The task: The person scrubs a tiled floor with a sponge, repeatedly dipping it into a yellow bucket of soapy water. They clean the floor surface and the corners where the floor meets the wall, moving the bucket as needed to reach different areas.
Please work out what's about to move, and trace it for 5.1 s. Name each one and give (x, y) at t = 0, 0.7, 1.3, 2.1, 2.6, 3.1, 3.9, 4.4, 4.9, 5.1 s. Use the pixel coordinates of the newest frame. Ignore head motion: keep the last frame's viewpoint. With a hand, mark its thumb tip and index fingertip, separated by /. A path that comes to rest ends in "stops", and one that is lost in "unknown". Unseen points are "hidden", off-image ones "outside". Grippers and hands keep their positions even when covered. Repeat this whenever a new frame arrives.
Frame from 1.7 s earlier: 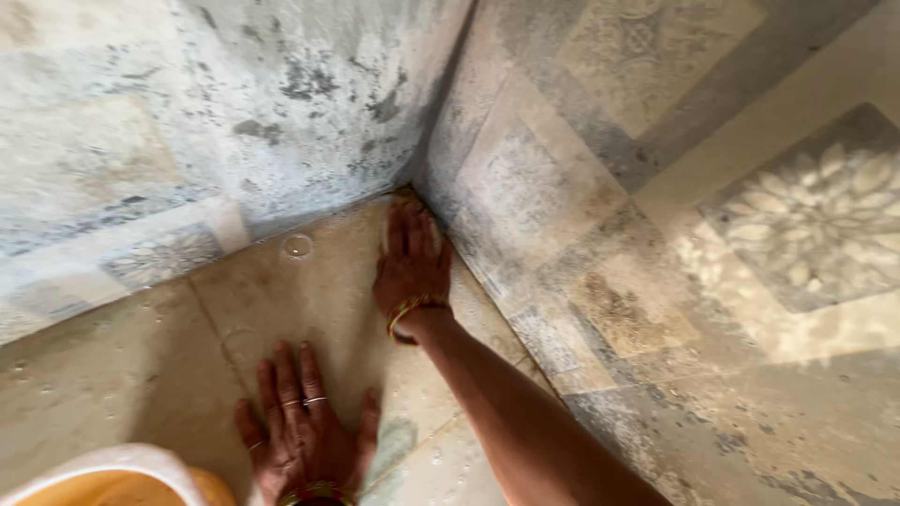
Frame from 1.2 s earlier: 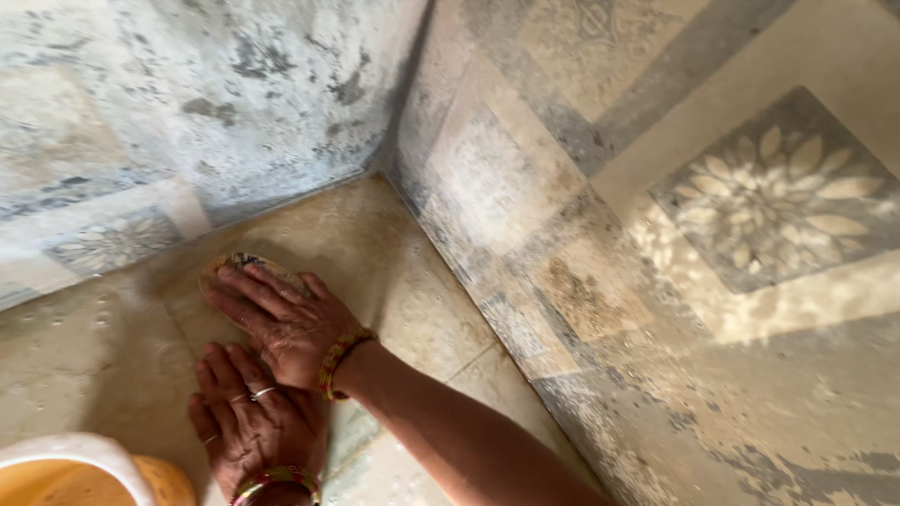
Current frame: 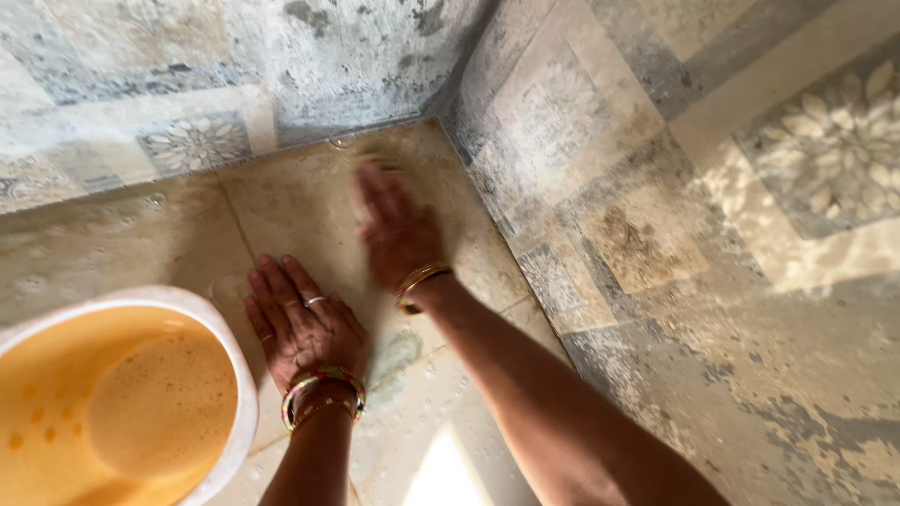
oval tan scrubbing sponge: (382, 194) (278, 273) (372, 180) (203, 205) (230, 417) (147, 474) outside outside outside outside
left hand: (337, 294)/(283, 254) (167, 345)/(148, 310) (168, 353)/(138, 289) (106, 340)/(45, 293) (148, 436)/(106, 378) outside/(9, 468) outside outside outside outside
right hand: (365, 231)/(366, 180) (265, 331)/(252, 265) (339, 206)/(357, 158) (186, 255)/(154, 189) (258, 467)/(186, 426) outside/(122, 491) outside outside outside outside

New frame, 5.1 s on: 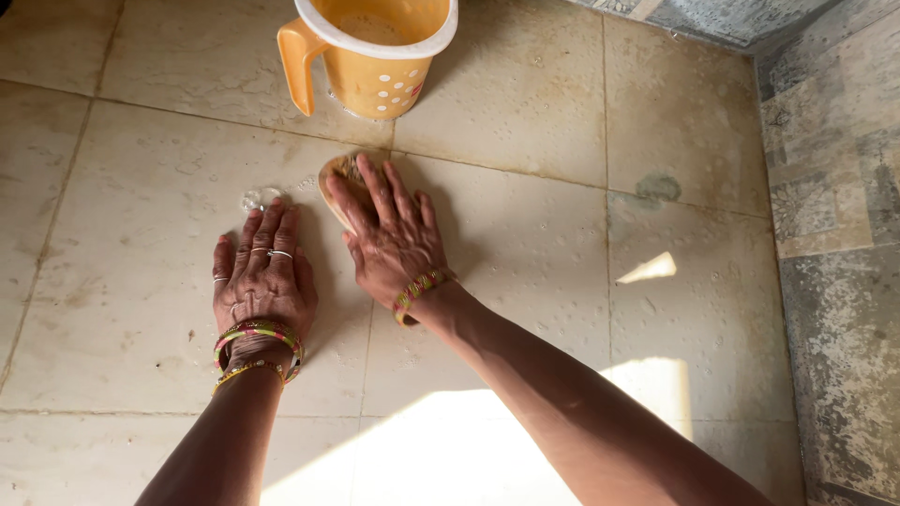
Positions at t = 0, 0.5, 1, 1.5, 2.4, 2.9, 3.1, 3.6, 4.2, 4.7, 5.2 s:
oval tan scrubbing sponge: (354, 191) (293, 263) (315, 176) (268, 250) (345, 303) (187, 414) (189, 415) (138, 500) outside outside outside
left hand: (293, 254)/(285, 209) (251, 249)/(220, 209) (275, 248)/(226, 207) (206, 360)/(164, 310) (202, 419)/(149, 371) (177, 466)/(131, 424) outside/(73, 473) outside/(48, 504) outside outside outside
right hand: (349, 243)/(331, 181) (310, 309)/(268, 255) (328, 235)/(292, 171) (266, 296)/(241, 236) (341, 343)/(310, 293) (215, 459)/(150, 416) (203, 462)/(147, 413) outside outside outside outside

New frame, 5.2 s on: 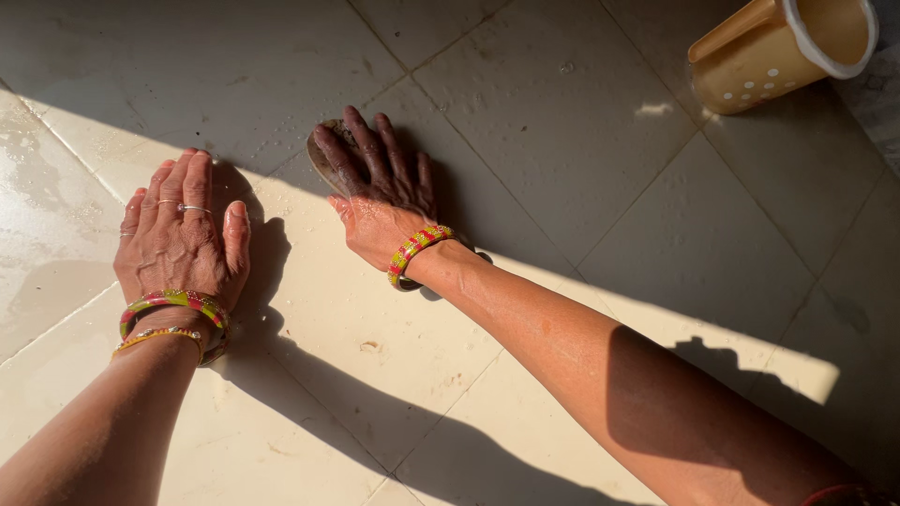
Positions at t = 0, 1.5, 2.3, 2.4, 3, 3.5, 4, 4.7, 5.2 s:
oval tan scrubbing sponge: (343, 157) (499, 118) (559, 92) (564, 88) outside outside (638, 65) (675, 121) (718, 85)
yellow-orange plastic mug with white rim: (780, 51) (780, 51) (780, 51) (780, 51) (780, 51) (780, 51) (780, 51) (819, 11) outside
left hand: (236, 204)/(203, 154) (454, 46)/outside (474, 60)/outside (481, 70)/(477, 8) (475, 70)/(469, 6) (467, 85)/(474, 24) (542, 84)/(530, 41) (757, 10)/(708, 31) outside
right hand: (345, 200)/(329, 127) (500, 153)/(485, 94) (550, 126)/(544, 60) (557, 122)/(551, 57) (546, 22)/outside (577, 31)/outside (622, 93)/(634, 31) (656, 157)/(669, 96) (684, 102)/(724, 58)

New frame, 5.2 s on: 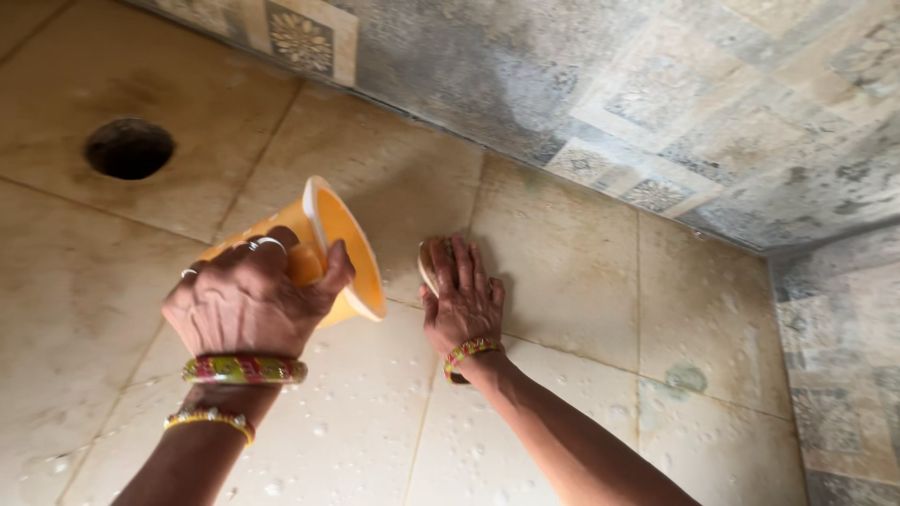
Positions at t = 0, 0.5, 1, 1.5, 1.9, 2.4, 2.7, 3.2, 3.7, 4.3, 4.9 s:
oval tan scrubbing sponge: (443, 267) (274, 282) outside outside (32, 442) (391, 271) (450, 311) (407, 312) (428, 263) (451, 210) (496, 179)
yellow-orange plastic mug with white rim: (309, 260) (111, 321) outside outside outside (252, 249) (420, 226) (551, 246) (612, 280) stops
left hand: (345, 244)/(289, 258) (123, 308)/(60, 348) outside outside outside (173, 293)/(181, 319) (358, 244)/(356, 268) (516, 246)/(500, 263) (486, 226)/(471, 237) (364, 281)/(371, 228) (328, 260)/(307, 192)
right hand: (423, 295)/(432, 243) (263, 317)/(256, 258) outside outside (70, 486)/outside (376, 305)/(376, 249) (432, 337)/(438, 284) (394, 360)/(409, 305) (413, 297)/(443, 243) (427, 231)/(448, 186) (468, 190)/(498, 161)

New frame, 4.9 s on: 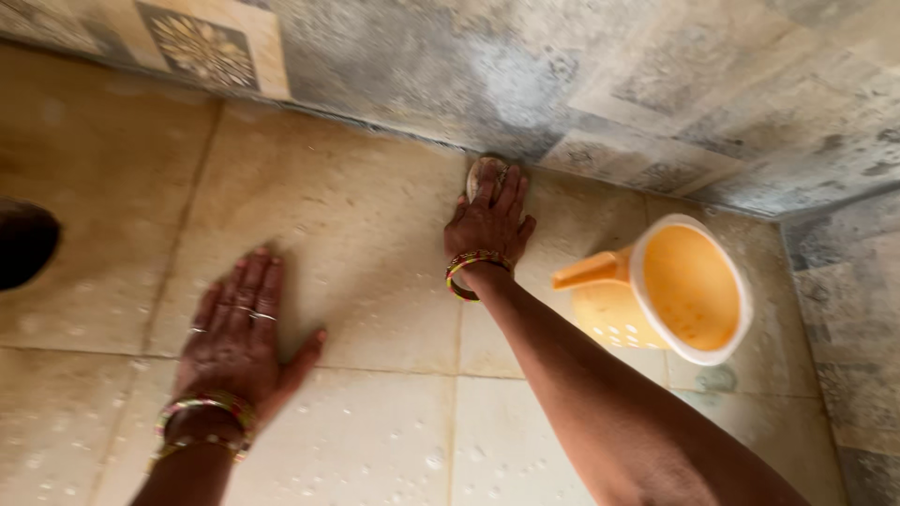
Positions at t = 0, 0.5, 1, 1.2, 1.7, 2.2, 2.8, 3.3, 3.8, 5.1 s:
oval tan scrubbing sponge: (488, 183) (221, 193) (402, 156) (280, 187) (119, 484) outside outside outside outside outside
left hand: (312, 333)/(268, 256) (247, 304)/(203, 251) (250, 300)/(206, 247) (230, 299)/(166, 252) outside outside outside outside outside outside
right hand: (457, 200)/(487, 161) (237, 233)/(211, 169) (385, 184)/(389, 128) (278, 221)/(258, 163) outside/(75, 488) (30, 489)/outside outside outside outside outside

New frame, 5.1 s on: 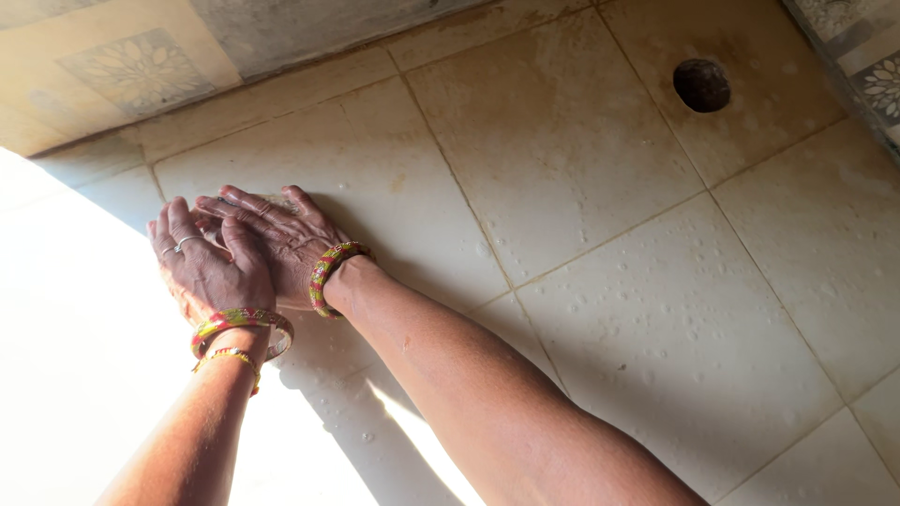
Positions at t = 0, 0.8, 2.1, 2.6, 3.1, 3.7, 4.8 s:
oval tan scrubbing sponge: (260, 218) (296, 292) (135, 396) (72, 365) outside outside outside
left hand: (230, 225)/(182, 203) (282, 313)/(228, 294) (130, 430)/(60, 403) (40, 472)/outside outside outside outside
right hand: (227, 283)/(200, 218) (306, 347)/(244, 322) (152, 453)/(75, 430) (102, 413)/(11, 386) outside outside outside

